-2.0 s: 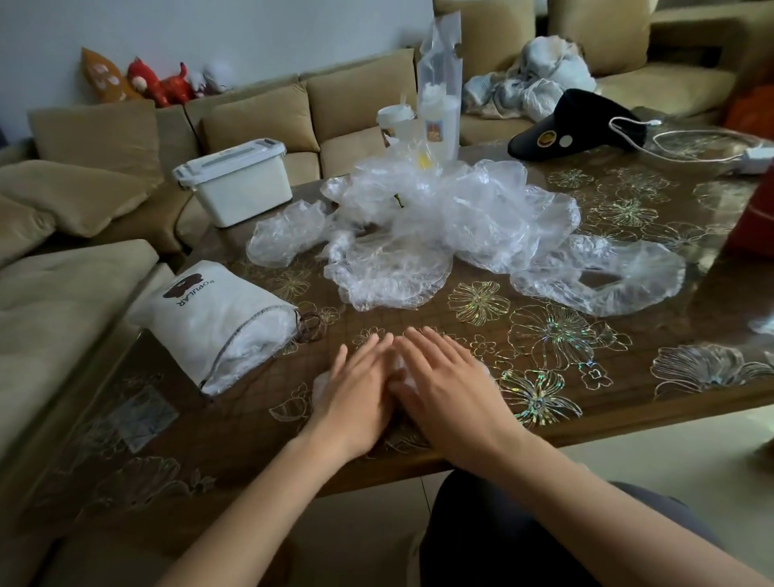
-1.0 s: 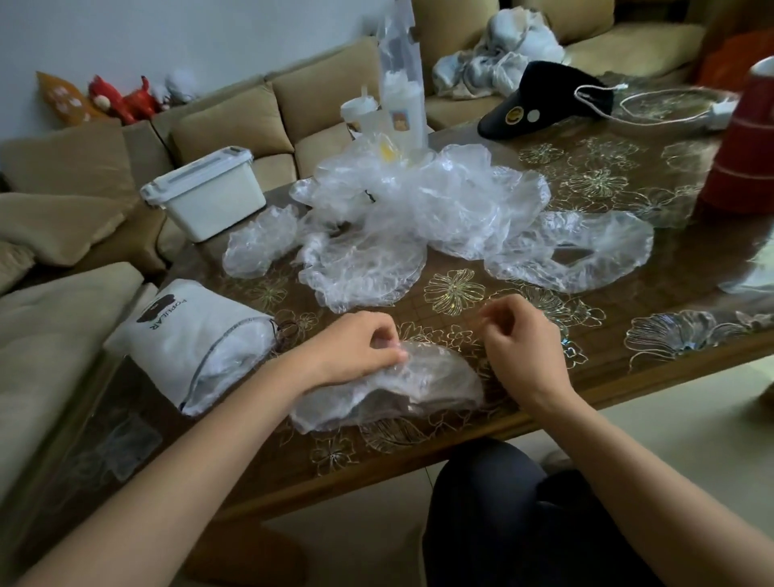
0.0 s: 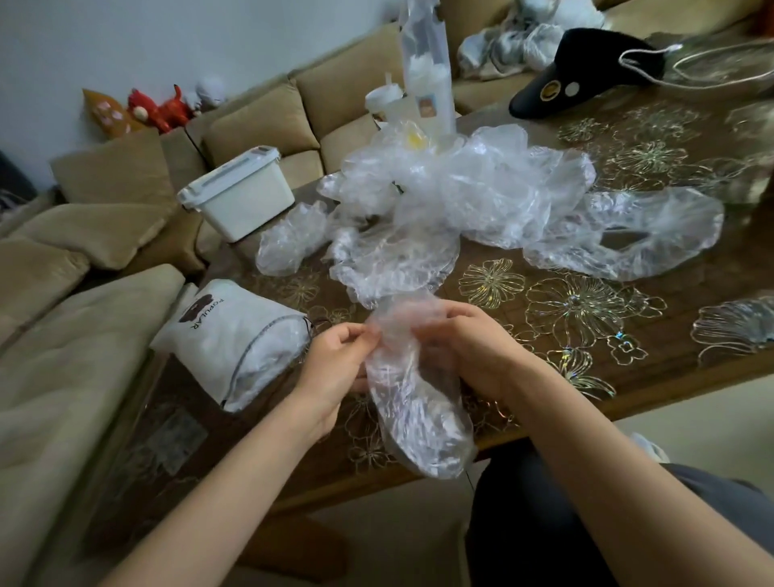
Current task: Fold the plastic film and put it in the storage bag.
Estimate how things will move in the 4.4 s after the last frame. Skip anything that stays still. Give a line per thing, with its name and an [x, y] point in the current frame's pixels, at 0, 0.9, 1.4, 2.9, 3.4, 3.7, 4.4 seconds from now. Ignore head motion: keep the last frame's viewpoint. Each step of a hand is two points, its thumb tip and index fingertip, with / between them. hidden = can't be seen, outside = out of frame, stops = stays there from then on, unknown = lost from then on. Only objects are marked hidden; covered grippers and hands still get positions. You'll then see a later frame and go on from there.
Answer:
clear plastic film cover: [414, 381] [383, 379] [392, 375] [371, 366] [359, 361] [339, 358] [327, 363]
left hand: [379, 329]/[386, 336] [371, 331]/[360, 310] [371, 365]/[373, 350] [369, 364]/[373, 352] [354, 361]/[362, 353] [319, 352]/[321, 343] [313, 370]/[315, 359]
right hand: [409, 331]/[394, 328] [386, 331]/[375, 326] [395, 353]/[384, 326] [383, 363]/[372, 358] [397, 374]/[381, 376] [390, 352]/[367, 341] [361, 370]/[362, 352]

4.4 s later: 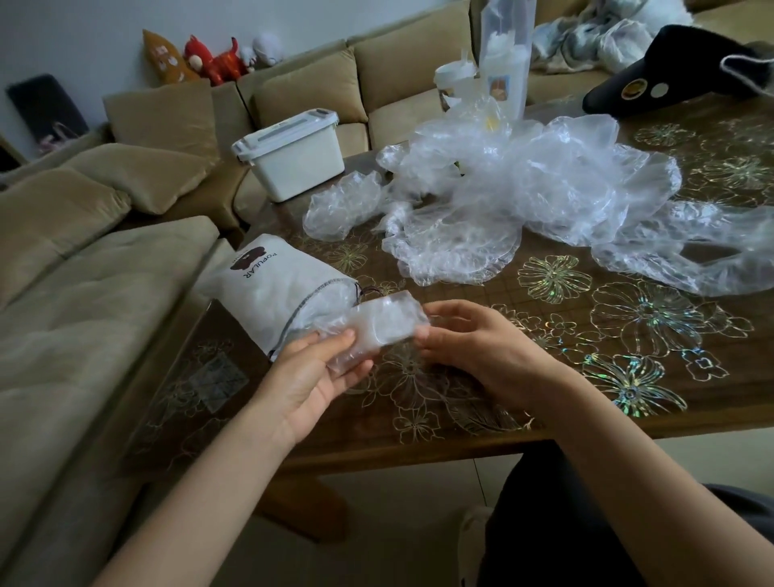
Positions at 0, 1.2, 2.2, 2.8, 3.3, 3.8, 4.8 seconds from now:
clear plastic film cover: [375, 327] [296, 337] hidden hidden hidden hidden hidden
clear plastic film cover: [452, 243] [452, 243] [452, 243] [452, 243] [438, 248] [379, 313] [387, 335]
white drawstring storage bag with bear print: [282, 290] [260, 298] [262, 291] [266, 286] [269, 279] stops
left hand: [360, 332]/[362, 322] [280, 349]/[271, 306] [293, 322]/[286, 284] [313, 318]/[299, 287] [330, 314]/[327, 306] [317, 318]/[313, 288] [338, 354]/[353, 344]
right hand: [413, 338]/[409, 322] [308, 329]/[319, 326] [337, 289]/[325, 300] [361, 293]/[358, 285] [433, 275]/[424, 274] [367, 341]/[370, 348] [422, 268]/[434, 291]

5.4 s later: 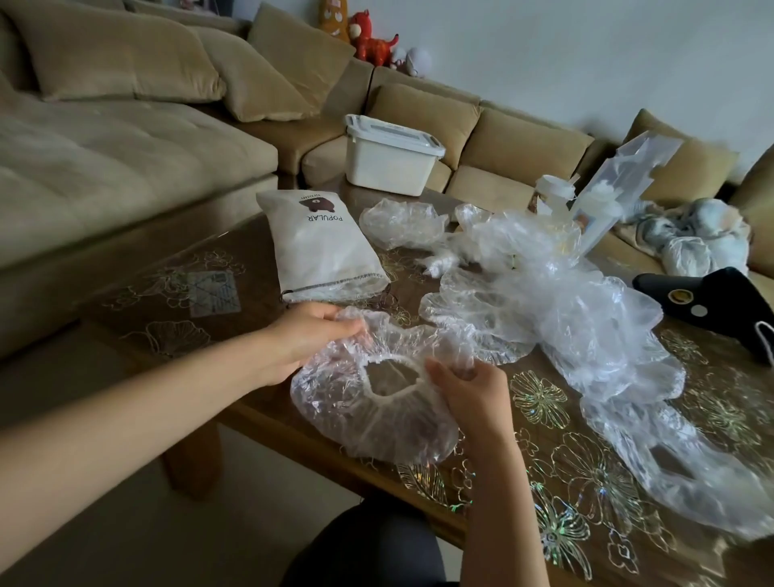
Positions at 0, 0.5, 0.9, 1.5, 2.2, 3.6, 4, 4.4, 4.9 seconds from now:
clear plastic film cover: [381, 390] [375, 404] [372, 375] [368, 406] [357, 399] [370, 357] [374, 412] [379, 430] [357, 363]
left hand: [366, 329]/[363, 329] [377, 325]/[371, 342] [330, 286]/[331, 318] [375, 342]/[395, 315] [306, 431]/[343, 385] [353, 274]/[362, 299] [403, 272]/[364, 298] [419, 274]/[363, 302] [397, 222]/[338, 240]
right hand: [424, 364]/[437, 389] [426, 348]/[432, 379] [453, 330]/[449, 373] [402, 360]/[403, 342] [373, 473]/[393, 399] [445, 331]/[457, 303] [351, 369]/[357, 391] [343, 371]/[339, 380] [348, 497]/[344, 483]

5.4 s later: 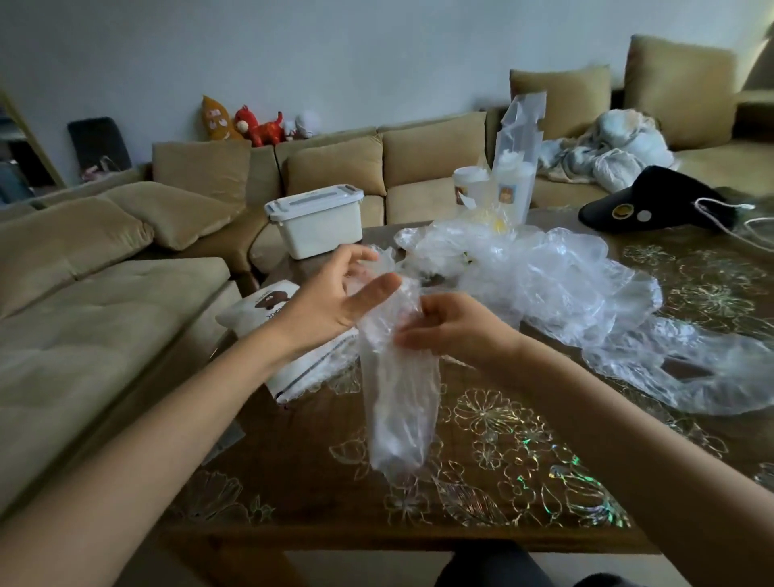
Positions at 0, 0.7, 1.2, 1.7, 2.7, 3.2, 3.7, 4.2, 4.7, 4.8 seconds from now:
clear plastic film cover: [397, 369] [427, 403] [421, 398] [424, 395] [421, 390] [417, 387] [415, 361] [360, 376] [342, 360] [338, 360]
white drawstring storage bag with bear print: [281, 333] [281, 333] [281, 333] [281, 333] [281, 333] [281, 333] [281, 333] [274, 325] [279, 319] [282, 317]
left hand: [402, 280]/[390, 264] [420, 456]/[430, 420] [406, 428]/[397, 443] [414, 428]/[411, 419] [400, 398]/[391, 400] [415, 401]/[419, 374] [394, 344]/[393, 357] [310, 357]/[314, 362] [303, 349]/[300, 318] [301, 345]/[302, 312]
right hand: [397, 336]/[398, 330] [467, 445]/[440, 425] [435, 405]/[463, 426] [445, 457]/[425, 435] [435, 388]/[439, 373] [441, 406]/[419, 379] [413, 357]/[423, 365] [363, 377]/[364, 375] [339, 363]/[348, 358] [335, 360]/[345, 358]

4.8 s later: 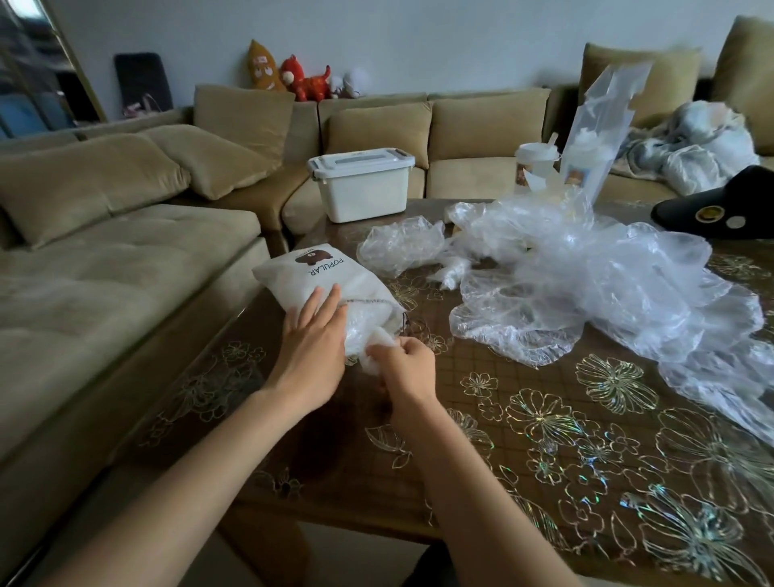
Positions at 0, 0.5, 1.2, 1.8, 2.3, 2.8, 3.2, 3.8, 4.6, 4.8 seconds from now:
clear plastic film cover: [515, 320] [515, 320] [515, 320] [514, 309] [476, 378] [473, 378] [455, 411] [470, 433] [460, 428] [465, 452]
white drawstring storage bag with bear print: [330, 294] [331, 305] [323, 319] [332, 305] stops
left hand: [337, 326]/[342, 290] [357, 332]/[368, 292] [374, 395]/[378, 367] [404, 376]/[412, 371] [438, 405]/[407, 322] [428, 312]/[429, 325] [376, 375]/[372, 375] [457, 432]/[438, 367] [413, 477]/[407, 416] [387, 446]/[404, 430]
right hand: [373, 349]/[385, 349] [355, 337]/[356, 337] [423, 353]/[400, 340] [518, 337]/[507, 330] [491, 372]/[479, 353] [522, 365]/[482, 364] [495, 337]/[506, 347] [533, 390]/[529, 391] [532, 441]/[512, 446] [526, 468]/[512, 449]

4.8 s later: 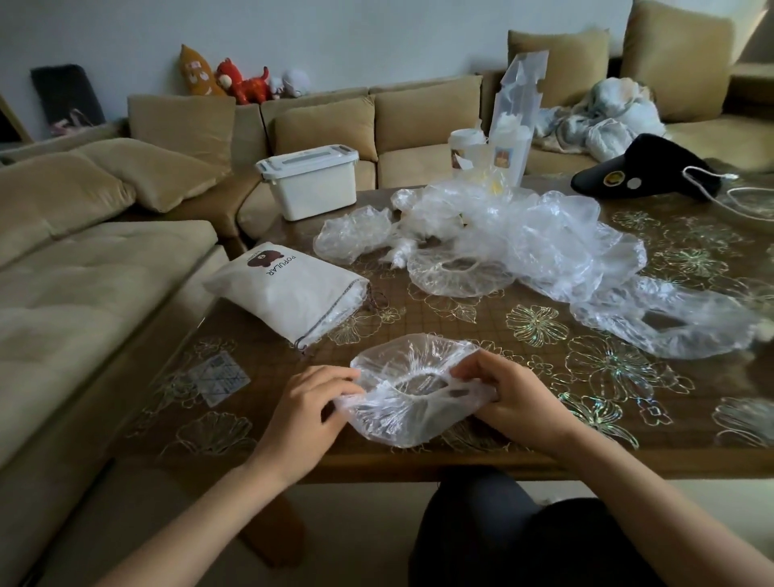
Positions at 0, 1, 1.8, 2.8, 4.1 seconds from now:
clear plastic film cover: [414, 390] [417, 374] [415, 357] [361, 374] [376, 390]
left hand: [354, 401]/[367, 385] [366, 368]/[356, 379] [350, 332]/[354, 346] [360, 250]/[368, 250] [374, 328]/[381, 344]
right hand: [467, 398]/[453, 383] [471, 339]/[487, 340] [453, 313]/[473, 325] [343, 329]/[328, 323] [409, 350]/[377, 350]

